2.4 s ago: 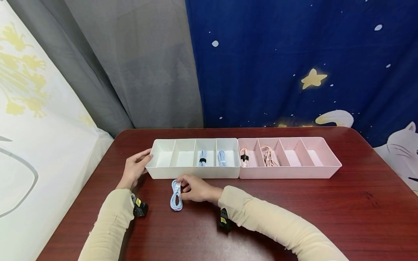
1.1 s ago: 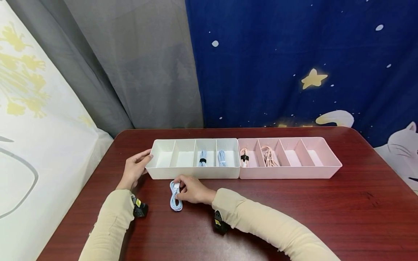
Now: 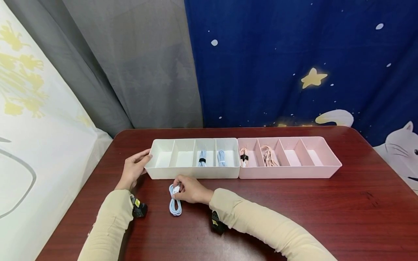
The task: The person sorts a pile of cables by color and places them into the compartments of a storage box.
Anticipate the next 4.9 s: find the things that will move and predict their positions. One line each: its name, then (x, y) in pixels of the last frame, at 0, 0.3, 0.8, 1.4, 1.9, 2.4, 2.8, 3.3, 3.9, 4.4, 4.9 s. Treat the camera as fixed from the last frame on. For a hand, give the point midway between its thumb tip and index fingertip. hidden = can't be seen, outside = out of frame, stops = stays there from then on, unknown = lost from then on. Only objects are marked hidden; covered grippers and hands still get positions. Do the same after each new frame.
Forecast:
coiled light blue cable: (175, 200) (174, 200) (174, 200) (178, 200) (181, 201) (184, 203) (188, 207) (191, 203) (191, 201) (189, 192) (183, 178)
right hand: (170, 193) (169, 191) (169, 190) (170, 192) (172, 193) (173, 194) (178, 197) (180, 194) (179, 191) (178, 182) (173, 167)

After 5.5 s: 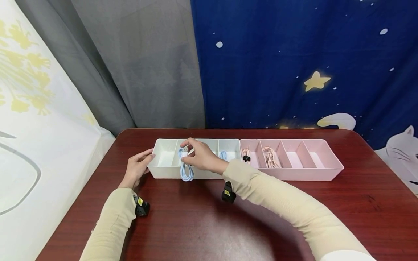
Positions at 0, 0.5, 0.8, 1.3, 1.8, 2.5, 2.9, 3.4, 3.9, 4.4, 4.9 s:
coiled light blue cable: (186, 165) (183, 158) (183, 155) (184, 152) (184, 151) (182, 154) (181, 154) (180, 155) (179, 156) (189, 159) (189, 159)
right hand: (177, 154) (176, 147) (177, 144) (179, 141) (179, 141) (177, 144) (176, 145) (175, 146) (173, 147) (176, 145) (179, 147)

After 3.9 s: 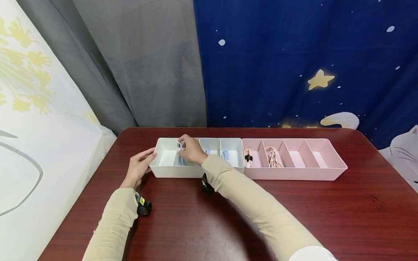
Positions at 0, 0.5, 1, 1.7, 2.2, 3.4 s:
coiled light blue cable: (181, 156) (191, 159) stops
right hand: (175, 147) (178, 145) (181, 147) (187, 160) (197, 171) (244, 161)

